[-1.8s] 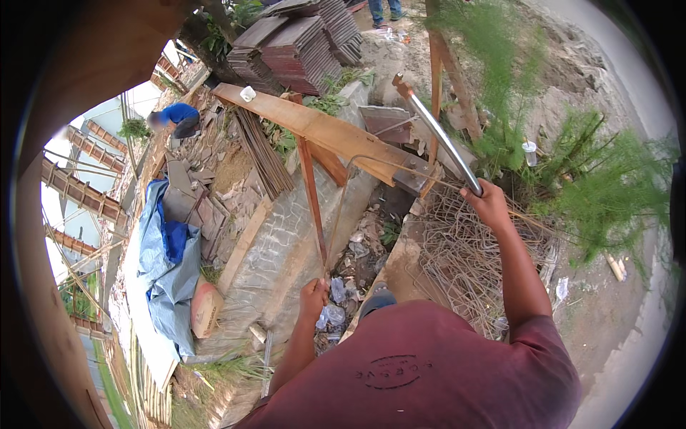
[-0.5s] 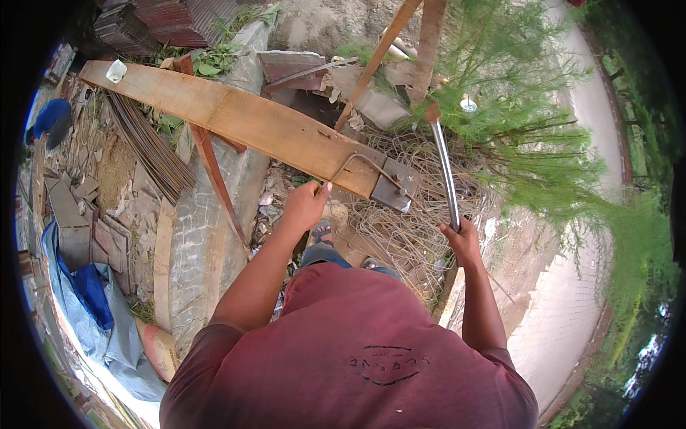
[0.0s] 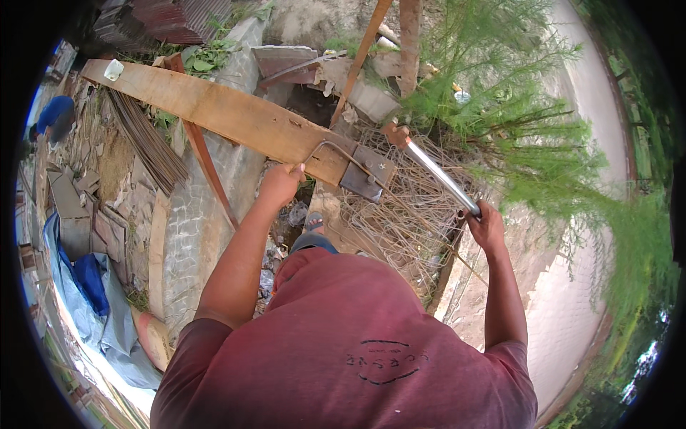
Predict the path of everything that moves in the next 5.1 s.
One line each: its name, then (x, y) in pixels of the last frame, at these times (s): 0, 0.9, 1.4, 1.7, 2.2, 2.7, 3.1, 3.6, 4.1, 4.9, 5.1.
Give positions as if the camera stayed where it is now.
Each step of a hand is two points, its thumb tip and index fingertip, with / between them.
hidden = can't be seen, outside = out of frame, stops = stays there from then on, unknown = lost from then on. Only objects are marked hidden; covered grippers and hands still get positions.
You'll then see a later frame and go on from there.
steel rebar bending wrench: (433, 168) (444, 159) (442, 153) (442, 162) (435, 185) (400, 245) (405, 231) (421, 219) stops
thin bent rebar rod: (341, 151) (341, 151) (337, 144) (334, 134) (331, 134) (349, 144) (339, 134) (342, 147) (330, 160) (338, 163) (325, 171)
left hand: (303, 166)/(299, 179) (303, 167)/(300, 182) (296, 161)/(289, 168) (246, 236)/(232, 226) (220, 281)/(202, 266) (220, 266)/(218, 258) (214, 264)/(214, 262) (211, 270)/(212, 272) (225, 265)/(227, 266) (230, 261)/(235, 267) (229, 265)/(234, 272)
right hand: (467, 211)/(478, 214) (479, 140)/(474, 136) (477, 149)/(477, 146) (475, 168)/(476, 165) (470, 205)/(472, 199) (409, 276)/(417, 278) (420, 271)/(426, 274) (448, 261)/(456, 261) (430, 267)/(446, 269) (422, 269)/(436, 273) (424, 268)/(441, 274)

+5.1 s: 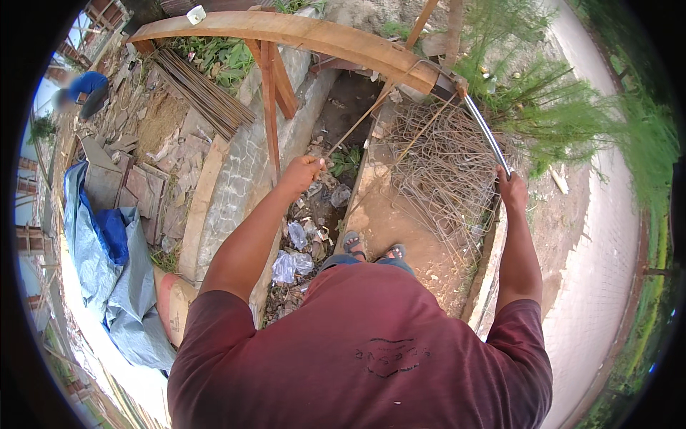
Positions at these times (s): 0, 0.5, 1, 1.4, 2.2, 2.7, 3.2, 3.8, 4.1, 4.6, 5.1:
steel rebar bending wrench: (487, 132) (509, 122) (535, 97) (559, 137) (474, 89) (454, 110) (478, 60) (483, 24) (463, 32) (453, 31) (461, 32)
thin bent rebar rod: (432, 65) (505, 59) (535, 15) (491, 30) (439, 119) (399, 171) (410, 117) outside outside outside outside
left hand: (323, 161)/(324, 172) (373, 199)/(372, 206) (464, 171)/(461, 154) (466, 41)/(448, 22) (524, 88)/(488, 58) (473, 127)/(435, 119) (485, 90)/(446, 78) outside unknown
right hand: (498, 167)/(508, 181) (458, 171)/(456, 179) (502, 167)/(508, 166) (517, 185)/(520, 188) (477, 78)/(479, 71) (448, 149)/(449, 143) (468, 98)/(469, 91) (493, 71)/(495, 76) (474, 78)/(475, 81) (449, 63)/(452, 68) (454, 62)/(456, 67)

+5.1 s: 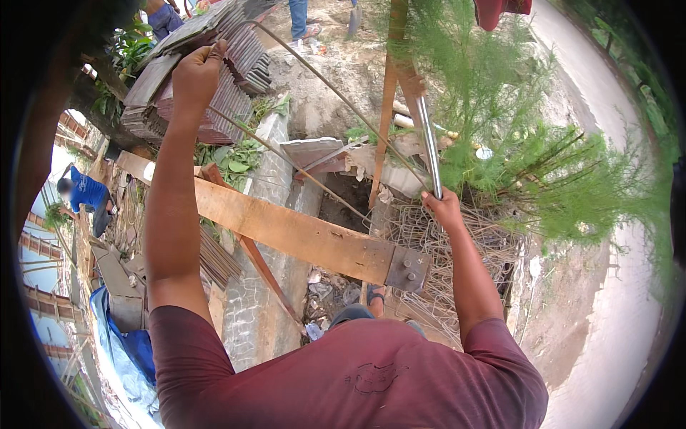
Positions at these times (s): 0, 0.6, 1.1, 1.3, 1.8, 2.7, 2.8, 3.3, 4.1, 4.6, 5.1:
steel rebar bending wrench: (429, 142) (458, 192) (458, 226) (453, 228) (480, 179) (488, 162) (503, 154) (441, 239) (424, 226) (480, 259) (494, 254)
thin bent rebar rod: (242, 24) (244, 180) (260, 208) (255, 207) (119, 162) (95, 177) (93, 156) (269, 216) (255, 199) (256, 193) (252, 189)
left hand: (225, 42)/(214, 67) (232, 185)/(231, 194) (251, 212)/(248, 216) (246, 205)/(243, 210) (114, 168)/(126, 174) (106, 223)/(125, 215) (112, 180)/(126, 185) (260, 229)/(257, 230) (249, 213)/(243, 215) (245, 211)/(230, 218) (240, 208)/(227, 219)
right hand: (424, 195)/(428, 199) (475, 261)/(478, 256) (466, 283)/(475, 283) (460, 285)/(466, 281) (474, 261)/(485, 254) (466, 234)/(474, 233) (479, 233)/(488, 234) (459, 285)/(469, 284) (437, 278)/(447, 274) (514, 274)/(525, 275) (522, 239)/(531, 239)

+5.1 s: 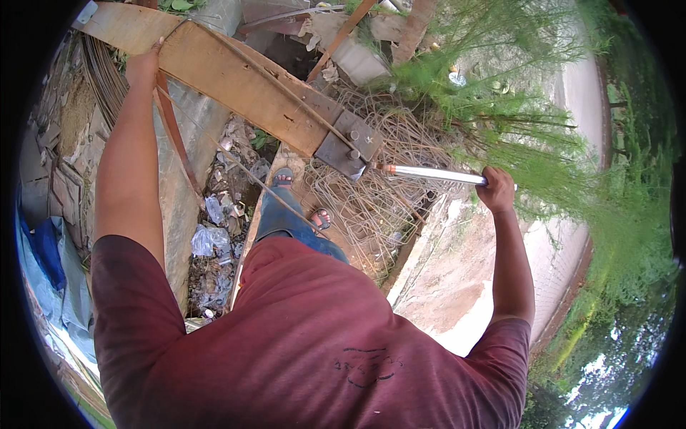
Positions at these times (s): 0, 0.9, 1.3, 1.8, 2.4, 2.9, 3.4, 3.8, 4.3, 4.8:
steel rebar bending wrench: (442, 175) (433, 153) (432, 143) (431, 142) (431, 159) (373, 229) (408, 228) (418, 227) (391, 225) (391, 230)
thin bent rebar rod: (187, 19) (232, 44) (196, 23) (225, 36) (187, 17) (193, 18) (201, 13) stops
left hand: (163, 39)/(144, 55) (159, 42)/(148, 48) (162, 37)/(142, 53) (160, 40)/(143, 54) (164, 36)/(140, 52) (173, 33)/(152, 48) (178, 30)/(162, 45) stops
right hand: (478, 175)/(488, 181) (462, 127)/(470, 129) (459, 126)/(470, 126) (460, 124)/(466, 123) (467, 158)/(467, 156) (390, 279)/(395, 281) (417, 260)/(431, 272) (429, 260)/(448, 269) (402, 269)/(411, 284) (403, 280)/(410, 295)

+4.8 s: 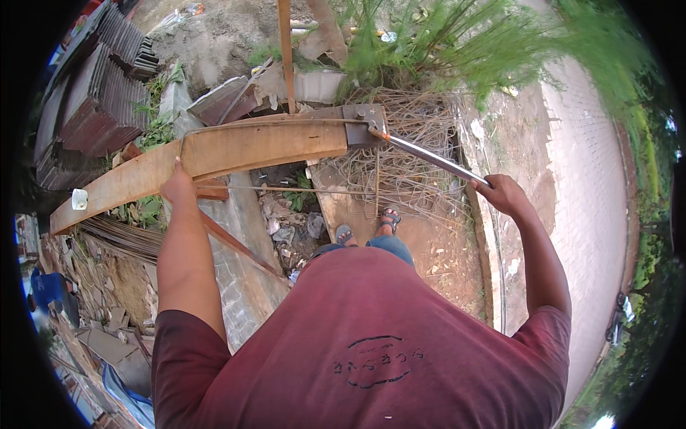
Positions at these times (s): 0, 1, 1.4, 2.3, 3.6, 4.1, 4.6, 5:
steel rebar bending wrench: (435, 159) (431, 145) (427, 121) (374, 137) (409, 52) (401, 78) (395, 79) (440, 126)
thin bent rebar rod: (185, 136) (183, 138) (184, 142) (184, 139) (172, 134) (182, 135) stops
left hand: (176, 156)/(173, 180) (174, 157)/(171, 177) (178, 162)/(164, 189) (173, 165)/(170, 177) (169, 139)/(168, 151) (185, 153)/(180, 154) (180, 156)/(174, 161) (178, 156)/(174, 163)
right hand: (471, 181)/(487, 193) (467, 168)/(483, 168) (469, 106)/(468, 105) (392, 192)/(401, 198) (404, 112)/(410, 122) (398, 121)/(406, 132) (404, 128)/(412, 139) (468, 140)/(482, 143)

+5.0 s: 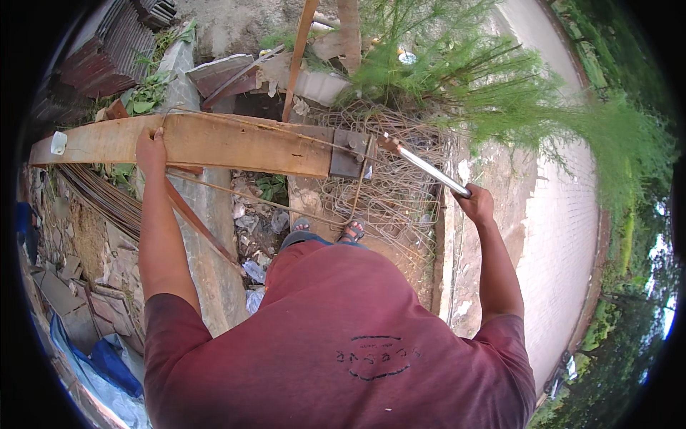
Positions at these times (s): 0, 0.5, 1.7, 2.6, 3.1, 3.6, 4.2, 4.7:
steel rebar bending wrench: (429, 168) (423, 124) (415, 131) (407, 209) (452, 176) (439, 195) (426, 212) (418, 251)
thin bent rebar rod: (169, 112) (159, 121) (156, 119) (171, 109) (178, 116) (270, 186) (274, 127) (270, 131)
left hand: (160, 129)/(154, 135) (153, 131)/(146, 138) (150, 132)/(142, 138) (159, 125)/(151, 132) (230, 169)/(225, 152) (278, 195)/(276, 182) (257, 189)/(250, 200) (255, 187)/(253, 197)
right hand: (452, 191)/(465, 197) (446, 97)/(453, 95) (440, 103)/(436, 102) (438, 230)/(440, 234) (432, 207)/(432, 217) (425, 306)/(430, 306) (429, 242)/(433, 244) (425, 269)/(431, 271)

